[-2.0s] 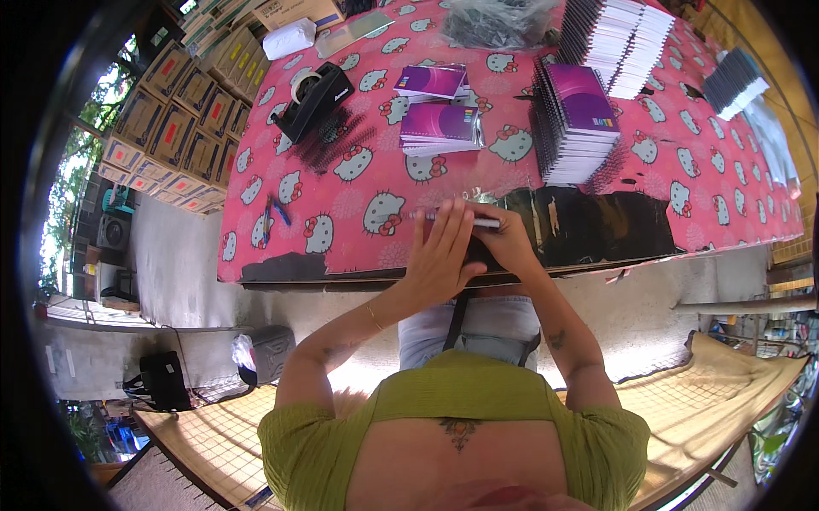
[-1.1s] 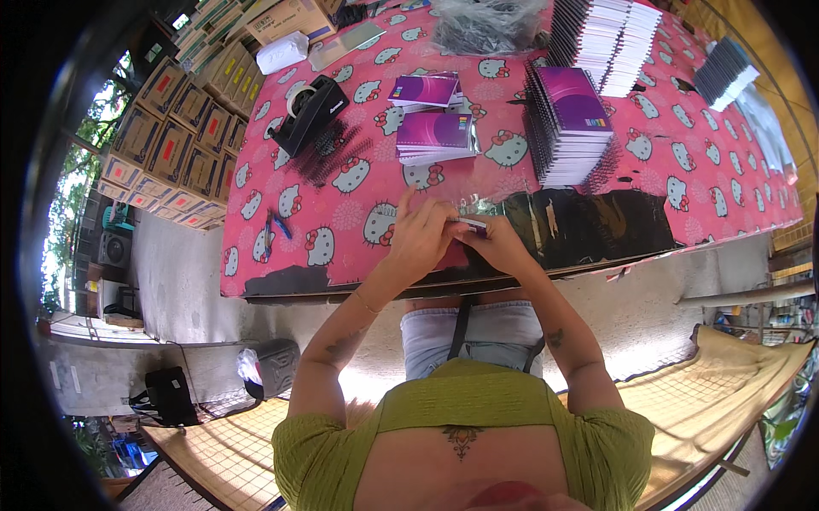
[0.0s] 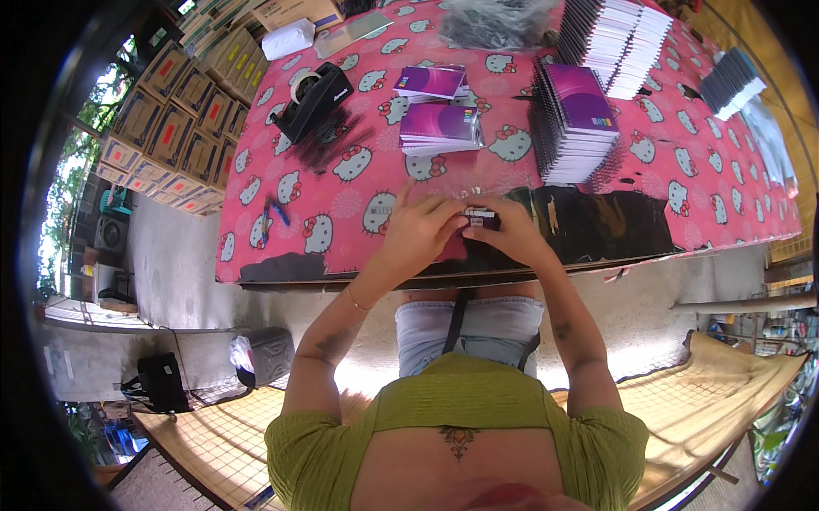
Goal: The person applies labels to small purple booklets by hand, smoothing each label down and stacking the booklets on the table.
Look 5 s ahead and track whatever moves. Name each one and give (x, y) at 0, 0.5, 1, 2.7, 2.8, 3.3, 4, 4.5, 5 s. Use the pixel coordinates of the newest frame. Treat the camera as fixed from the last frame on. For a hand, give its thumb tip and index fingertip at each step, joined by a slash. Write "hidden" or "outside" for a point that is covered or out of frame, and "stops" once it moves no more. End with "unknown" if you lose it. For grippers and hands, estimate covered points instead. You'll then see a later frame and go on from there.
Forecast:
purple spiral notebook: (471, 220) (474, 219) (474, 217) (474, 225) (476, 227) (585, 94) stops
purple spiral notebook: (439, 123) (439, 123) (439, 123) (439, 123) (439, 123) (439, 123) (439, 123) (458, 120) (489, 204)
left hand: (460, 222)/(461, 206) (464, 223)/(462, 211) (491, 234)/(464, 178) (469, 218)/(470, 207) (471, 220)/(472, 208) (575, 56)/(587, 36) (580, 71)/(576, 67) (489, 94)/(492, 80) (472, 193)/(476, 180)
right hand: (469, 226)/(468, 204) (483, 217)/(478, 202) (476, 217)/(472, 208) (484, 216)/(488, 209) (483, 215)/(488, 208) (597, 86)/(598, 61) (590, 103)/(607, 74) (553, 124)/(568, 95) (490, 208)/(502, 176)

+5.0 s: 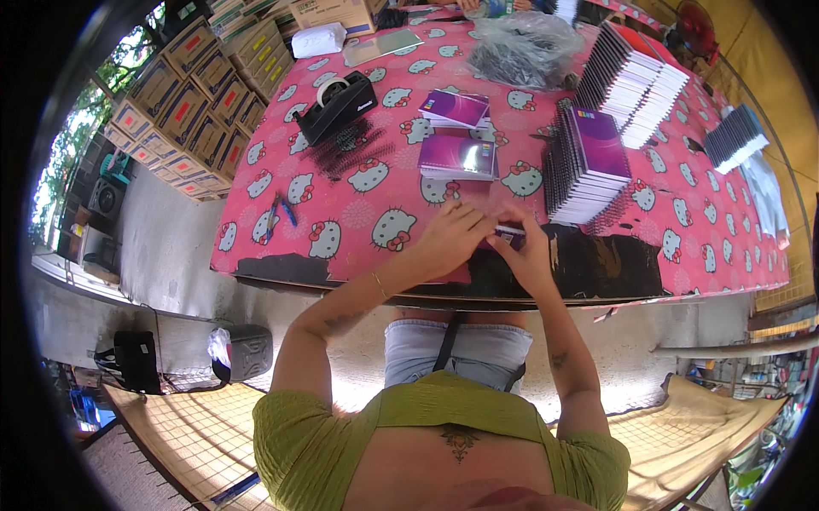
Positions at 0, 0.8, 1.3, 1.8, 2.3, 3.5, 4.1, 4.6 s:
purple spiral notebook: (503, 234) (479, 234) (480, 231) (476, 233) (479, 234) (492, 234) (492, 249) (497, 242)
black spiral coil: hidden hidden (431, 212) (432, 215) (436, 214) (477, 208) hidden hidden
left hand: (481, 222)/(487, 210) (379, 160)/(371, 157) (420, 213)/(427, 195) (431, 222)/(436, 211) (436, 215)/(437, 207) (481, 249)/(467, 195) (493, 244)/(471, 185) (485, 265)/(487, 214)
right hand: (495, 238)/(510, 209) (489, 241)/(487, 226) (489, 243)/(486, 224) (488, 242)/(485, 225) (489, 244)/(484, 227) (499, 236)/(497, 219) (486, 247)/(482, 231) (492, 245)/(489, 227)

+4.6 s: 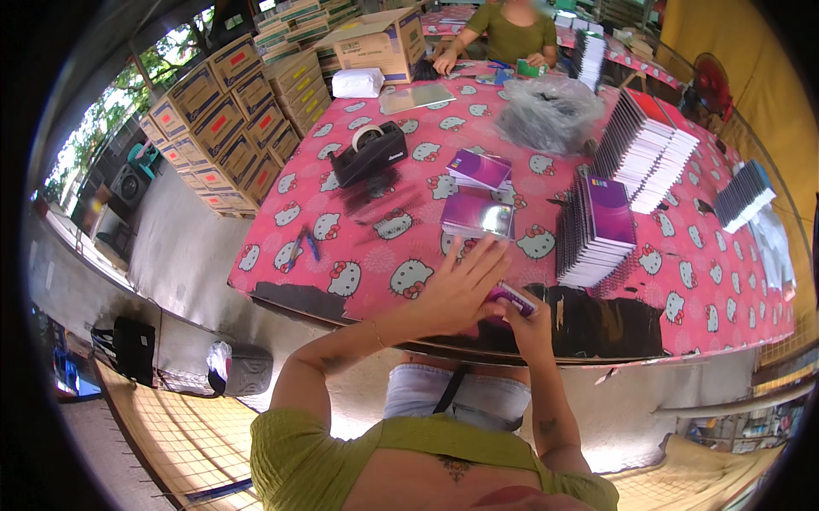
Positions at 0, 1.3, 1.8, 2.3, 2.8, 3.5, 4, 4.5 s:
purple spiral notebook: (508, 300) (508, 301) (518, 307) (578, 223) (614, 210) stops
purple spiral notebook: (479, 215) (479, 215) (479, 215) (479, 215) (479, 215) (520, 292) (506, 292) (506, 293)
black spiral coil: hidden (512, 297) (520, 300) (558, 254) (593, 207) stops
black spiral coil: hidden hidden hidden hidden hidden hidden (414, 216) (466, 269)
left hand: (494, 321)/(501, 273) (512, 314)/(515, 284) (510, 304)/(510, 294) (539, 224)/(556, 216) (579, 207)/(595, 201) (497, 288)/(506, 264) (424, 231)/(425, 220) (470, 275)/(474, 261)
right hand: (503, 302)/(502, 286) (495, 309)/(499, 291) (528, 307)/(526, 301) (609, 263)/(632, 242) (626, 249)/(638, 230) (514, 296)/(529, 274) (514, 299)/(517, 284) (513, 301)/(512, 287)

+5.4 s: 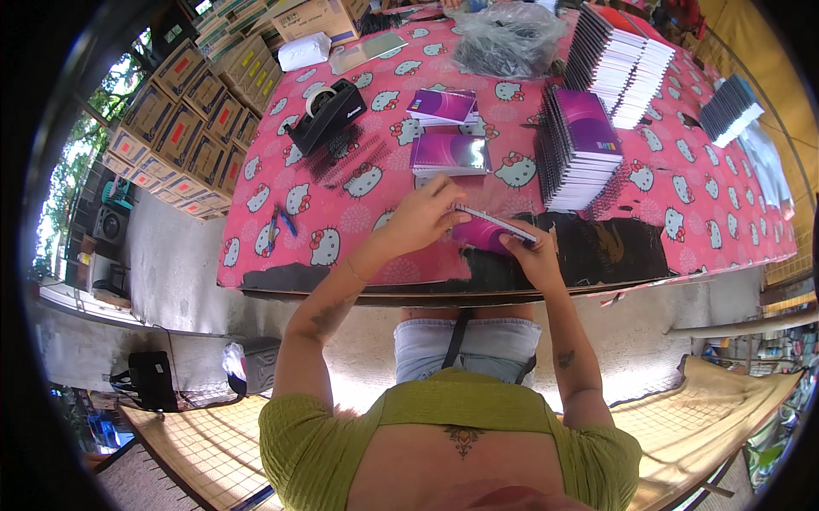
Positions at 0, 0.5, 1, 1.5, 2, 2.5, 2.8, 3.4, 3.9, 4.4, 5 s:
purple spiral notebook: (489, 233) (502, 231) (502, 243) (500, 238) (500, 234) (494, 241) (490, 241) (497, 245) (498, 245) (602, 115) (590, 119)
black spiral coil: (458, 207) (477, 200) (491, 224) (495, 221) (498, 227) (495, 237) (498, 237) (497, 235) (498, 234) (623, 103) hidden
left hand: (469, 217)/(466, 191) (490, 248)/(470, 191) (494, 265)/(473, 207) (499, 273)/(482, 211) (504, 264)/(485, 205) (505, 277)/(488, 221) (506, 279)/(492, 224) (490, 241)/(494, 230) (486, 242)/(487, 227) (588, 91)/(601, 74) (446, 167)/(452, 155)
right hand: (503, 237)/(500, 222) (504, 232)/(501, 218) (494, 245)/(488, 227) (492, 243)/(486, 226) (489, 241)/(484, 220) (486, 251)/(478, 231) (484, 248)/(479, 229) (512, 243)/(507, 230) (507, 233)/(512, 227) (614, 122)/(621, 92) (585, 184)/(591, 156)

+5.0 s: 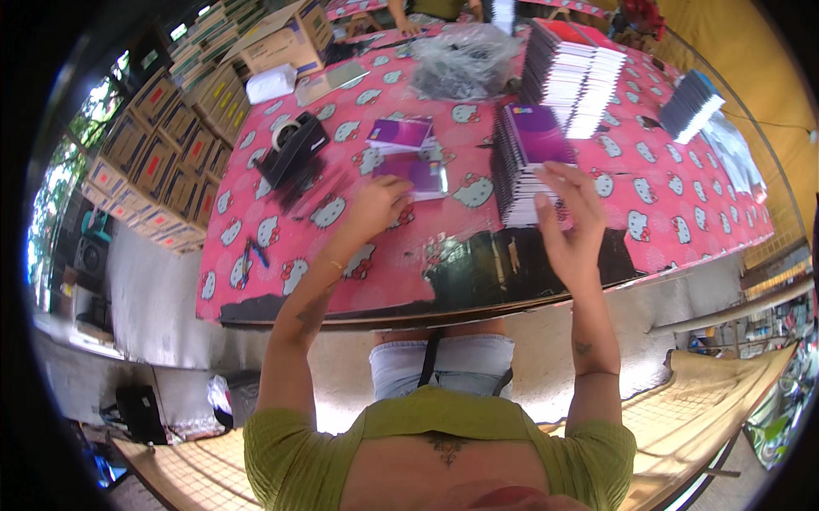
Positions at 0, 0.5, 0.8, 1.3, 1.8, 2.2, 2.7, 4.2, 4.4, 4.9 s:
purple spiral notebook: (412, 174) (449, 223) (446, 247) (447, 244) (447, 246) (447, 248) (446, 256) (446, 255) (443, 251) (436, 253)
black spiral coil: hidden hidden hidden (402, 227) (403, 229) (416, 231) (423, 231) (427, 241) (427, 233) (434, 239)
left hand: (410, 192)/(414, 181) (428, 235)/(440, 215) (352, 188)/(349, 180) (398, 235)/(400, 218) (405, 236)/(408, 218) (416, 239)/(416, 223) (437, 244)/(409, 197) (458, 297)/(438, 245) (463, 291)/(444, 234) (464, 290)/(457, 248)
right hand: (537, 197)/(540, 170) (472, 240)/(482, 207) (460, 250)/(468, 228) (460, 249)/(458, 237) (460, 252)/(457, 240) (458, 252)/(455, 240) (452, 249)/(451, 240) (446, 265)/(439, 250) (446, 262)/(438, 248) (451, 265)/(447, 244)

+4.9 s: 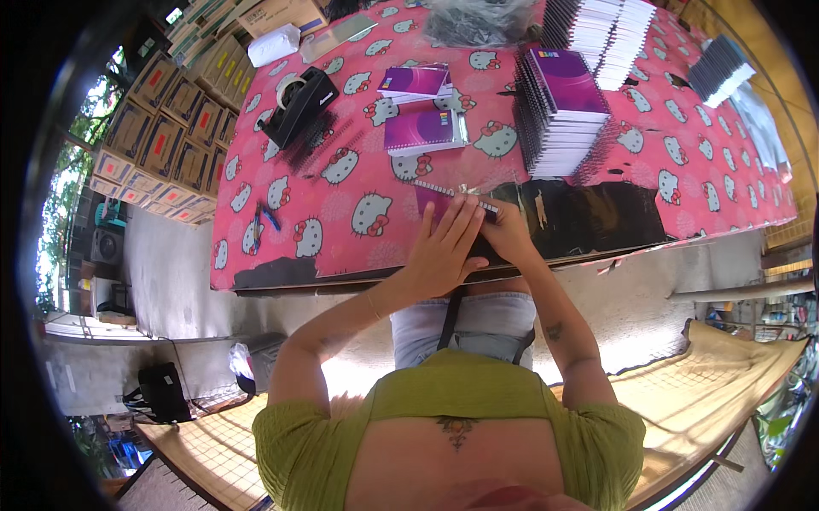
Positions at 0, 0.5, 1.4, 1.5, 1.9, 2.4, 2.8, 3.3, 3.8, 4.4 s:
purple spiral notebook: (454, 207) (479, 221) (570, 76) stops
unbound purple booklet: (422, 129) (422, 129) (422, 129) (422, 129) (422, 130) (471, 207) (460, 211) stops
purple and white cover sheet: hidden hidden hidden hidden hidden (420, 136) (428, 134) (426, 135) (435, 132) (406, 101)
black spiral coil: (452, 193) (479, 211) (543, 80) stops
left hand: (485, 248)/(477, 202) (476, 217)/(474, 206) (534, 79)/(553, 72) (528, 79)/(547, 68) (413, 156)/(420, 141) (451, 200)/(453, 188) (407, 153)/(406, 146) (423, 162)/(417, 154) (428, 156)/(422, 147) (389, 124)/(393, 109)
right hand: (471, 220)/(465, 197) (495, 215)/(492, 199) (594, 119)/(604, 96) (597, 121)/(607, 96) (552, 195)/(558, 171) (481, 208)/(490, 184) (479, 213)/(482, 202) (476, 218)/(480, 209) stops

